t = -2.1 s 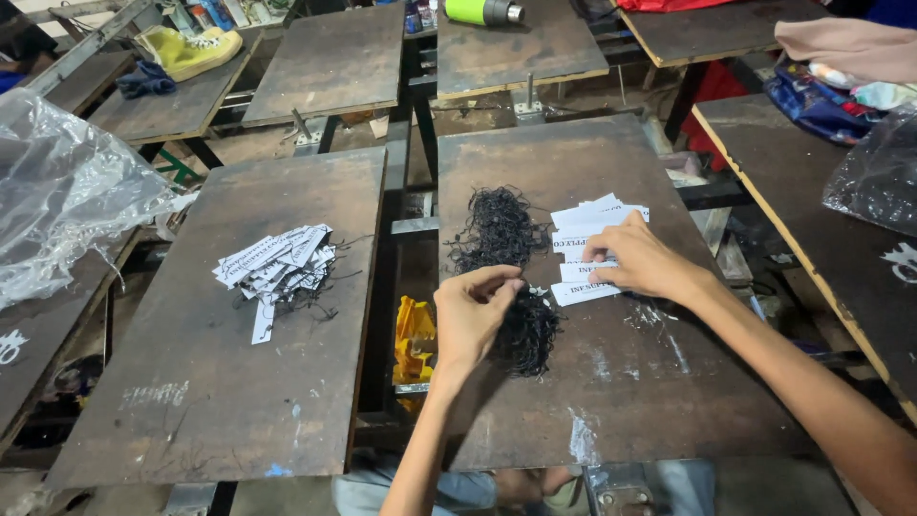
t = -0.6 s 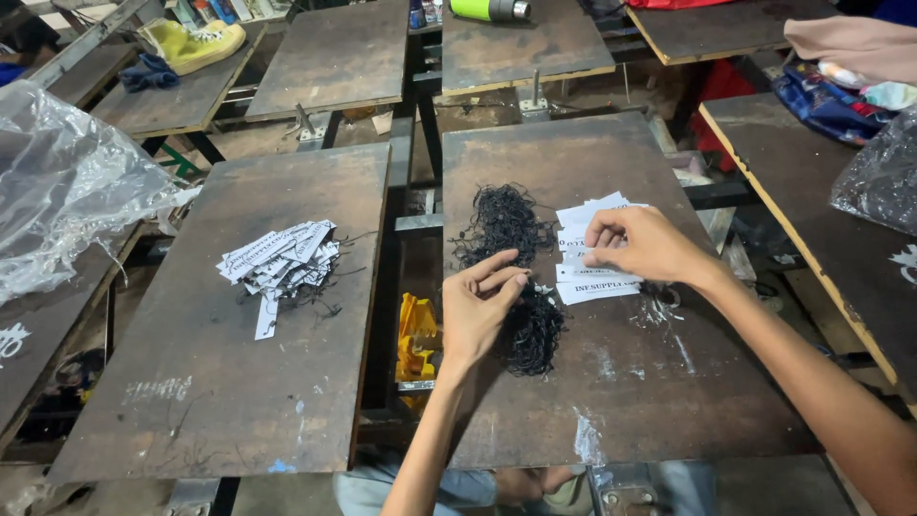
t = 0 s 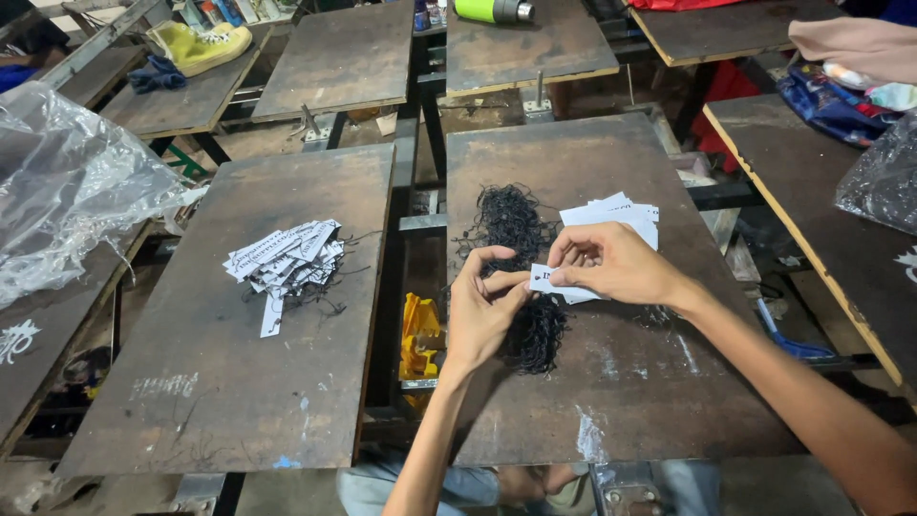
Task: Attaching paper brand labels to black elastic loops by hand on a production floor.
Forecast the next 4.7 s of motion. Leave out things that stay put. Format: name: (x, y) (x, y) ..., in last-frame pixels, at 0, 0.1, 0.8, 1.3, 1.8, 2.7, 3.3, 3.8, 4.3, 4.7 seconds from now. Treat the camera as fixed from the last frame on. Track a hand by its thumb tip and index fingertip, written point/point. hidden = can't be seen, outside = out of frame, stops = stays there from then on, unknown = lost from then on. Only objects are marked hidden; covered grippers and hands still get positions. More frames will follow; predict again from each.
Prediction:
white paper brand label: (569, 280) (569, 280) (551, 284) (545, 278) (536, 280) (526, 265) (531, 248) (541, 264) (494, 244) (498, 253)
black elastic loop: (527, 284) (528, 284) (522, 282) (527, 254) (541, 203) (543, 199) (525, 280) (534, 238) (494, 263) (471, 260)
left hand: (531, 289)/(513, 255) (531, 293)/(511, 255) (521, 288)/(511, 261) (514, 286)/(507, 257) (501, 280)/(507, 285) (487, 269)/(494, 279) (495, 255)/(507, 259) (497, 257)/(511, 265) (458, 257)/(470, 259) (464, 260)/(477, 264)
right hand: (548, 278)/(549, 269) (550, 277)/(549, 270) (530, 280)/(520, 278) (540, 227)/(546, 226) (575, 151)/(579, 150) (598, 151)/(606, 153) (569, 301)/(572, 300) (574, 223)/(575, 220) (543, 271)/(544, 270) (533, 238)/(527, 233)

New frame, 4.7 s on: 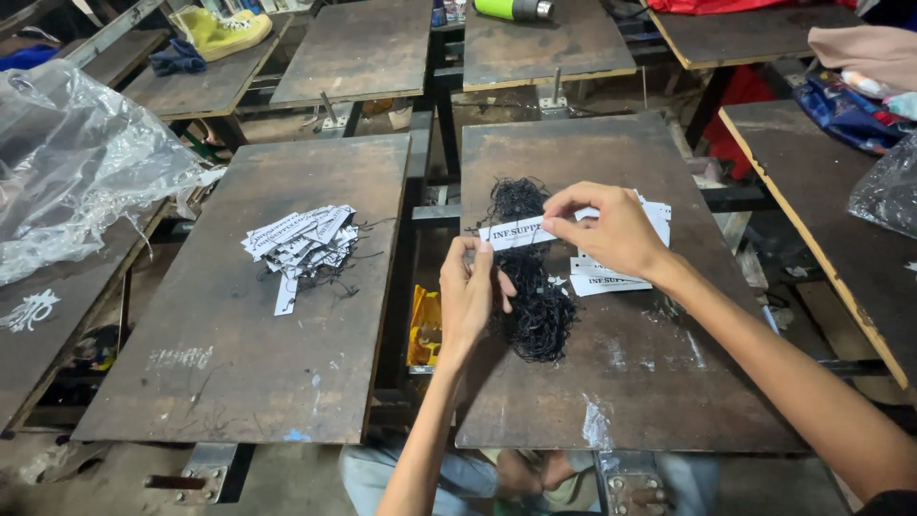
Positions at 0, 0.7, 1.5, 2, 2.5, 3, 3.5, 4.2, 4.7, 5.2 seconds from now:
white paper brand label: (521, 232) (546, 227) (256, 227) (277, 227) stops
black elastic loop: (489, 245) (505, 238) (230, 243) hidden hidden hidden hidden hidden hidden hidden
black elastic loop: hidden hidden hidden hidden hidden (550, 261) (545, 275) (517, 294) (520, 292) (525, 291)
left hand: (482, 245)/(494, 249) (505, 238)/(509, 246) (236, 241)/(232, 243) (269, 229)/(265, 228) (465, 292)/(467, 289) (512, 278)/(525, 290) (539, 255)/(546, 261) (498, 312)/(503, 311) (501, 297)/(510, 295) (507, 288)/(512, 283)
right hand: (551, 226)/(545, 220) (569, 220)/(561, 210) (579, 246)/(575, 236) (565, 267)/(556, 268) (540, 281)/(552, 294) (546, 236)/(543, 237) (545, 291)/(541, 287) (532, 283)/(532, 279) (531, 288)/(528, 287) (532, 295)/(533, 287)

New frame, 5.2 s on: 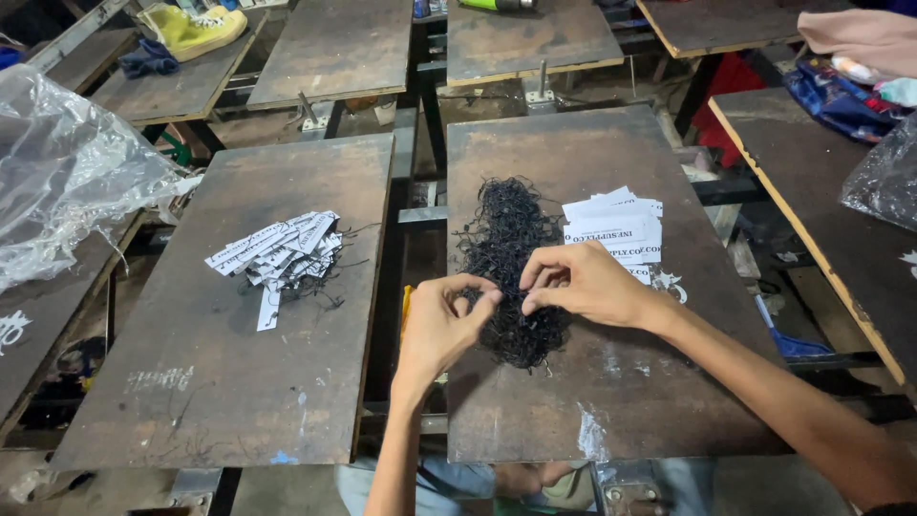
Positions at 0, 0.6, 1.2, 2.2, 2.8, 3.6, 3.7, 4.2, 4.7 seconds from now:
black elastic loop: (513, 301) (521, 290) (510, 292) (504, 298) (514, 292) (545, 266) (550, 264) (535, 265) (528, 271)
left hand: (495, 299)/(500, 292) (506, 313)/(513, 308) (495, 299)/(502, 290) (490, 294)/(503, 298) (507, 301)/(515, 305) (540, 283)/(542, 254) (544, 271)/(552, 245) (535, 266)/(538, 255) (525, 274)/(527, 266)
right hand: (521, 305)/(522, 296) (533, 271)/(528, 274) (530, 289)/(525, 285) (515, 302)/(510, 300) (518, 299)/(502, 281) (558, 260)/(547, 257) (560, 256)/(547, 252) (598, 240)/(592, 225) (598, 269)/(596, 261)

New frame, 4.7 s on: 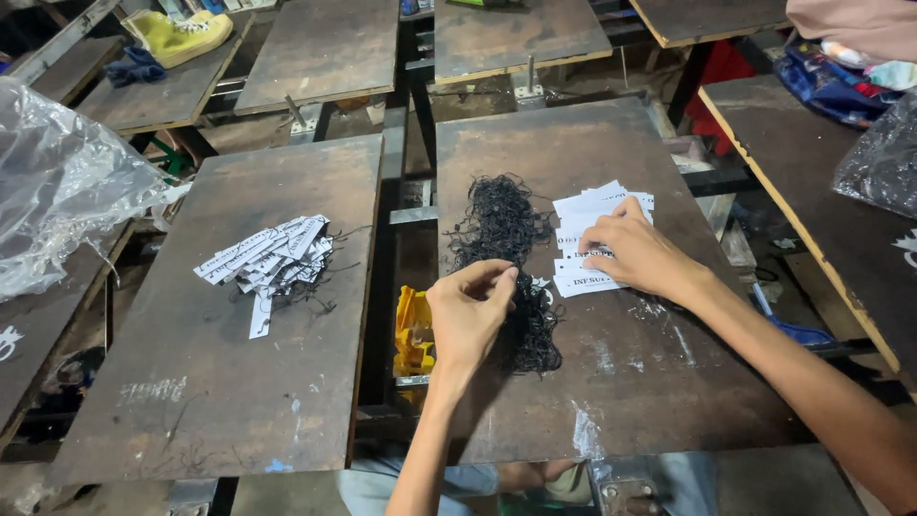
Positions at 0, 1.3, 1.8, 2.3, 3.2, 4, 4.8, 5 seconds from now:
white paper brand label: (590, 282) (591, 280) (591, 278) (550, 281) (551, 277) (537, 270) (526, 257) (505, 244)
black elastic loop: (516, 272) (523, 279) (523, 278) (522, 283) (516, 284) (526, 230) (542, 191) (519, 228)
left hand: (513, 275)/(516, 267) (522, 283)/(525, 274) (518, 282)/(521, 278) (520, 286)/(525, 281) (519, 286)/(524, 280) (501, 280)/(505, 271) (483, 272)/(488, 266) (467, 261)/(472, 258)
right hand: (590, 266)/(587, 258) (586, 280)/(585, 273) (566, 261)/(569, 263) (539, 293)/(534, 287) (536, 288)/(527, 287) (549, 182)/(556, 182) (599, 122)/(604, 124) (570, 202)/(575, 205)

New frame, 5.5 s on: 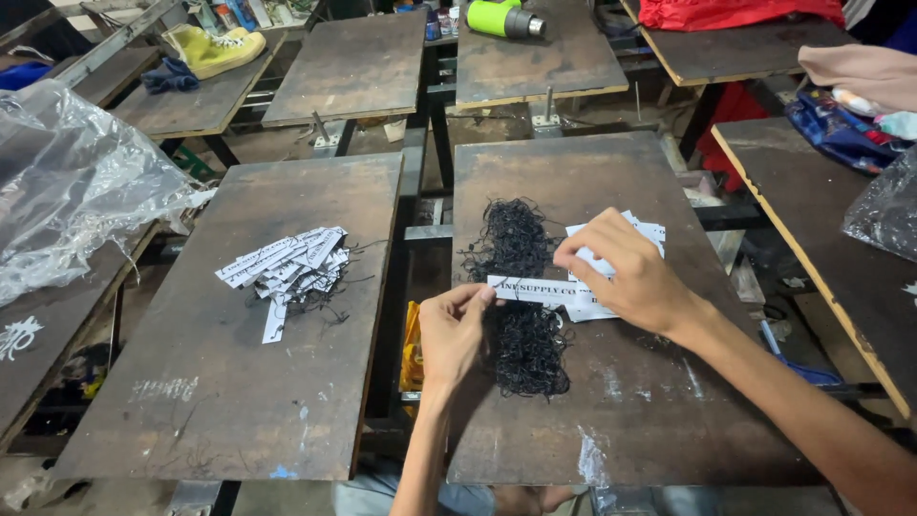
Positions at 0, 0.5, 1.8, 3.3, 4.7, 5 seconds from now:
white paper brand label: (533, 291) (502, 274) (262, 286) stops
black elastic loop: (524, 272) (497, 287) hidden hidden hidden hidden
left hand: (490, 293)/(499, 291) (464, 284)/(470, 281) (222, 302)/(220, 306) (554, 286)/(558, 285) (546, 297)/(557, 285) (544, 298)/(561, 288)
right hand: (562, 260)/(560, 261) (549, 297)/(543, 294) (576, 290)/(570, 287) (572, 313)/(576, 311) (591, 290)/(594, 279) (566, 296)/(570, 282)

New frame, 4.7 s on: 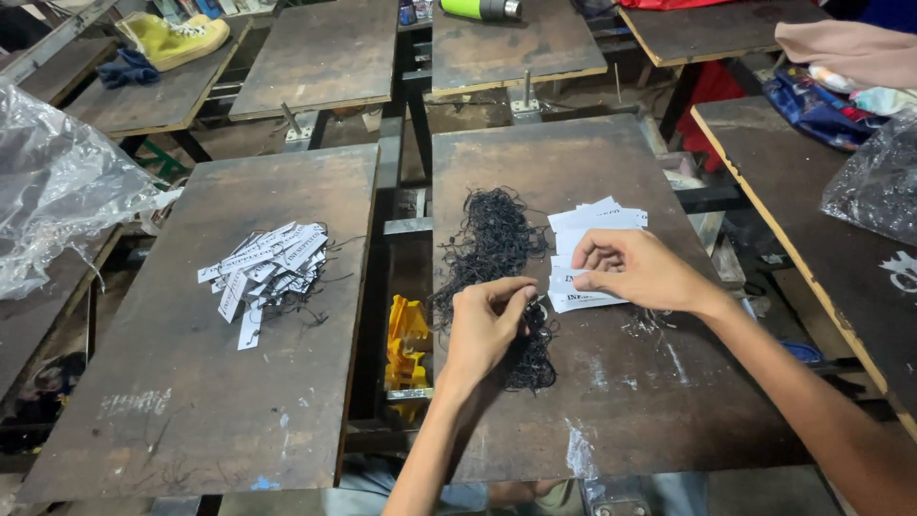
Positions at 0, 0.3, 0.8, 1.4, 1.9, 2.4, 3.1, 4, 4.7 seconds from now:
white paper brand label: (589, 281) (573, 287) (567, 291) (571, 283) (568, 283) (566, 288) (537, 262) (241, 313) (257, 319)
black elastic loop: (533, 292) (529, 294) (529, 288) (534, 281) (537, 254) (582, 211) (530, 261) hidden hidden
left hand: (529, 293)/(540, 280) (527, 295)/(544, 283) (525, 297)/(542, 284) (523, 301)/(535, 281) (521, 288)/(525, 290) (517, 290)/(522, 302) (496, 273)/(500, 276) (235, 292)/(235, 289) (231, 304)/(230, 303)
right hand: (574, 284)/(577, 272) (550, 291)/(553, 276) (541, 282)/(530, 273) (544, 272)/(537, 274) (560, 239)/(559, 235) (643, 144)/(644, 143) (565, 254)/(563, 255) (554, 269)/(546, 262) (577, 278)/(572, 276)

